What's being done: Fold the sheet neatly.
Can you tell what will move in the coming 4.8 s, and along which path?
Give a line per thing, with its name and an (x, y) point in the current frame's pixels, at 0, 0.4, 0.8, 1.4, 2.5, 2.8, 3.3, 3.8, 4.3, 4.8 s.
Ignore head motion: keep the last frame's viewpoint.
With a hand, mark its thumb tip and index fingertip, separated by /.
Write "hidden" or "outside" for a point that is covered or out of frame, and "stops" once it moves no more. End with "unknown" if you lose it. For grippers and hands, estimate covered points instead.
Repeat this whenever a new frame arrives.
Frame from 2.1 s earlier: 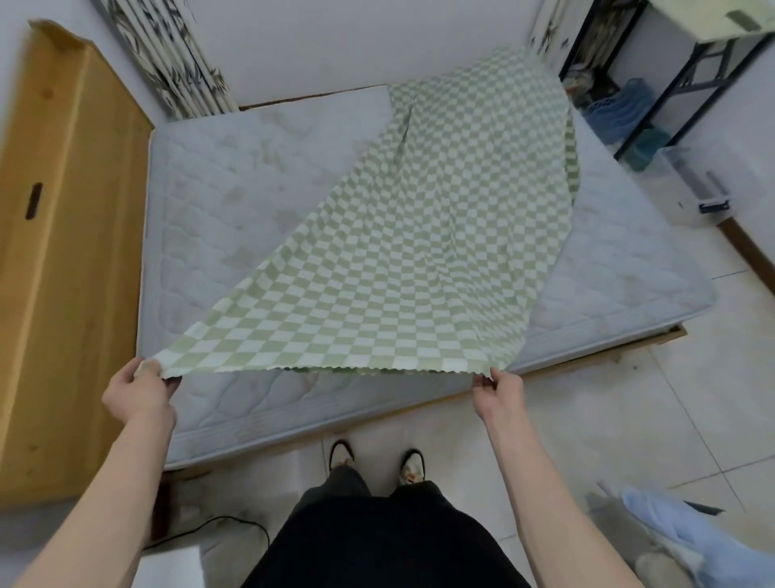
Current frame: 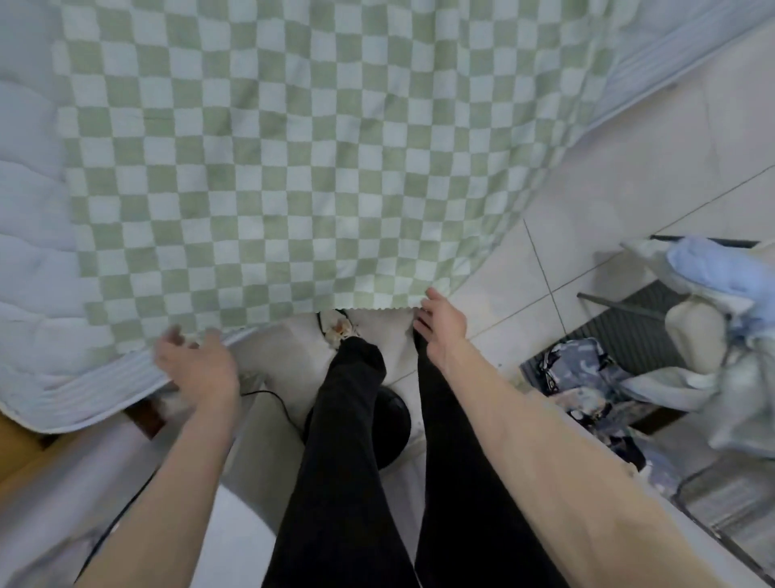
green and white checkered sheet: (315, 145) (365, 132) (386, 131) (408, 159) (424, 150) (458, 146) (479, 153) (462, 159) (443, 153) (460, 154)
left hand: (205, 334)/(187, 340) (416, 279)/(421, 283) (406, 279)/(407, 273) (392, 274)/(385, 272) (391, 264)/(385, 269) (392, 266)/(383, 275) (408, 277)/(395, 283) (421, 277)/(405, 283) (439, 286)/(427, 291) (431, 286)/(419, 292)
right hand: (422, 308)/(423, 292) (463, 314)/(448, 304) (554, 211)/(554, 203) (538, 169)/(524, 173) (562, 185)/(559, 177) (661, 194)/(656, 191) (661, 186)/(674, 181) (637, 211)/(635, 207) (503, 239)/(471, 256) (600, 236)/(575, 236)

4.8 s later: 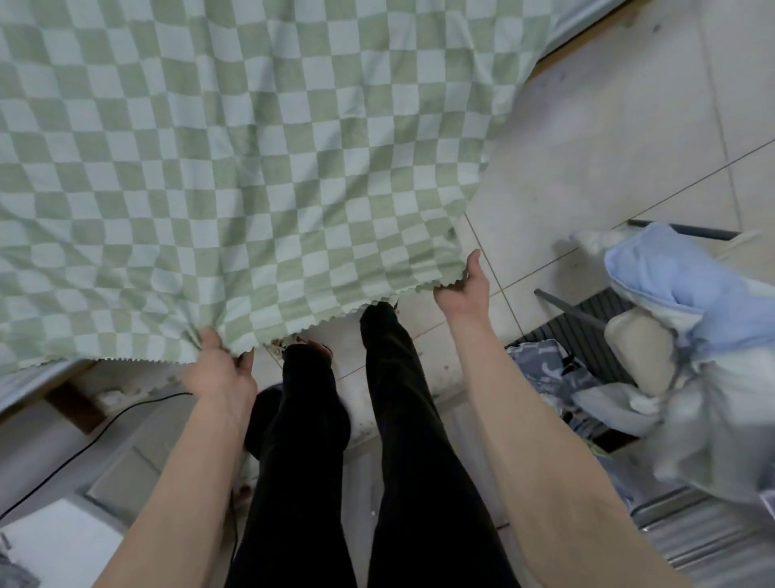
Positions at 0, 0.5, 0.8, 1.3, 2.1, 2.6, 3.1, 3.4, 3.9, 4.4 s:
green and white checkered sheet: (242, 164) (282, 176) (281, 176) (275, 184) (272, 199) (319, 199) (351, 179) (354, 166) (369, 180) (367, 173)
left hand: (214, 324)/(217, 327) (223, 317)/(221, 330) (221, 318)/(218, 333) (222, 321)/(219, 336) (225, 317)/(226, 324) (426, 258)/(428, 272) (443, 291)/(436, 289) (421, 297)/(413, 295) (441, 298)/(439, 299) (448, 299)/(443, 303)
right hand: (464, 248)/(445, 246) (468, 296)/(483, 291) (460, 293)/(479, 286) (458, 288)/(452, 272) (468, 294)/(467, 295) (488, 284)/(492, 286) (496, 255)/(470, 255) (507, 268)/(510, 279) (545, 268)/(541, 271) (540, 270)/(541, 272)

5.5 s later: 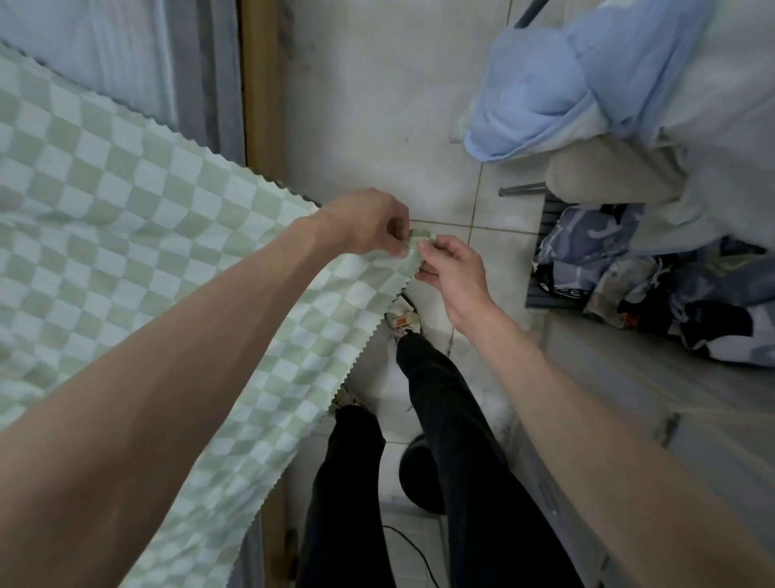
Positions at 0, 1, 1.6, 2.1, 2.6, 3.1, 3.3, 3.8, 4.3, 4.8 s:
green and white checkered sheet: (151, 273) (147, 263) outside outside outside outside outside outside outside outside
left hand: (407, 248)/(401, 238) (417, 218)/(411, 216) (166, 367)/(164, 396) unknown
right hand: (418, 247)/(418, 249) (411, 238)/(409, 244) (432, 170)/(423, 194) unknown

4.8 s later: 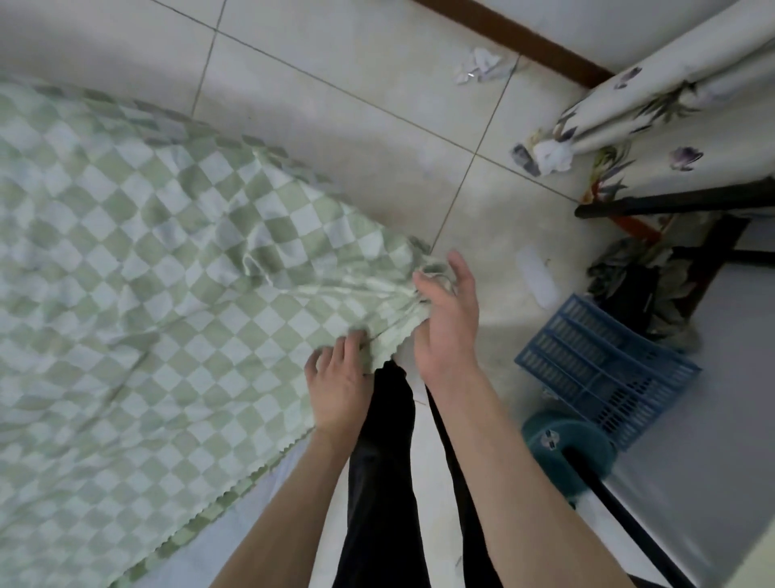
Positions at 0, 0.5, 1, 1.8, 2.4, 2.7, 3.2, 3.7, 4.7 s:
green and white checkered sheet: (163, 315) (200, 305) (238, 289) (195, 244) (199, 240) (88, 194) (74, 242) (43, 251) (16, 216)
left hand: (377, 364)/(357, 338) (375, 391)/(363, 373) (507, 233)/(483, 217) (335, 197)/(353, 198) (324, 215)/(316, 184) outside/(394, 37) (318, 146)/(353, 159) (272, 152)/(313, 180) (331, 37)/(355, 110)
right hand: (408, 278)/(440, 253) (506, 241)/(523, 232) (530, 179)/(527, 155) (470, 258)/(460, 260) (459, 212)/(453, 215) (517, 140)/(488, 157) (420, 121)/(385, 159) (395, 159)/(388, 157) (508, 132)/(501, 143)

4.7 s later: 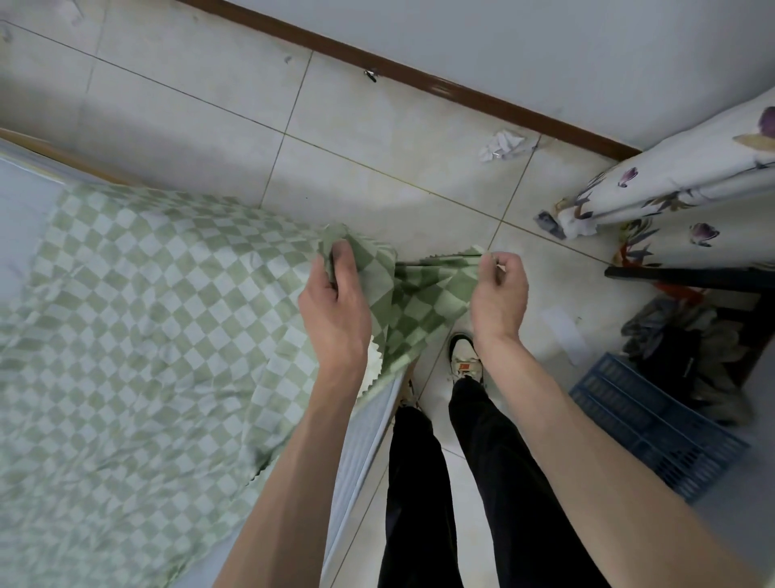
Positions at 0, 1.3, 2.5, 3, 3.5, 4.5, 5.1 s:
green and white checkered sheet: (163, 358) (186, 373) (193, 394) (200, 396) (207, 394) (178, 388) (12, 454)
left hand: (340, 241)/(353, 285) (440, 285)/(417, 325) (452, 287)/(449, 316) (454, 301)/(458, 320) (459, 296)/(468, 330) (408, 315)/(421, 288) (339, 399)/(337, 410)
right hand: (487, 257)/(481, 266) (466, 304)/(471, 306) (471, 295)/(464, 295) (475, 310)/(465, 301) (475, 314)/(475, 298) (436, 314)/(435, 309) (343, 431)/(349, 417)

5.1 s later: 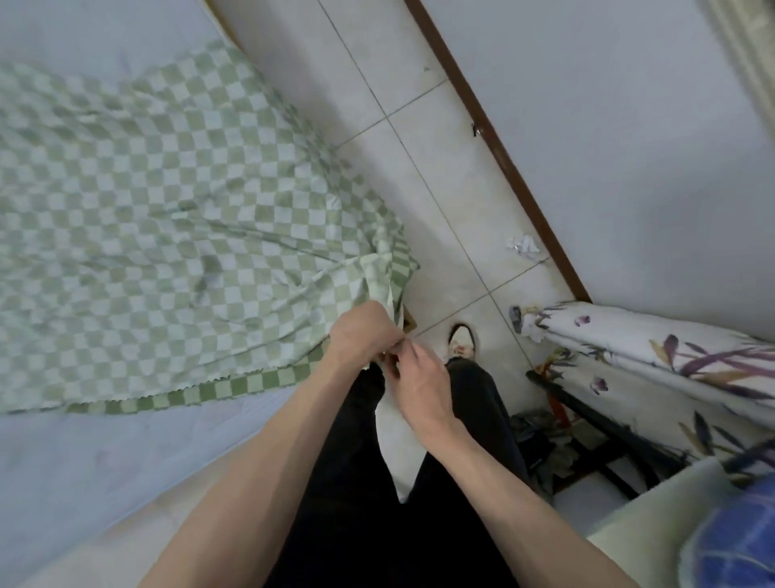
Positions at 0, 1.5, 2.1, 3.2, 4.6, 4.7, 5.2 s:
green and white checkered sheet: (182, 242) outside hidden hidden hidden hidden hidden
left hand: (393, 343)/(385, 348) outside unknown
right hand: (384, 361)/(392, 356) outside outside outside outside outside unknown

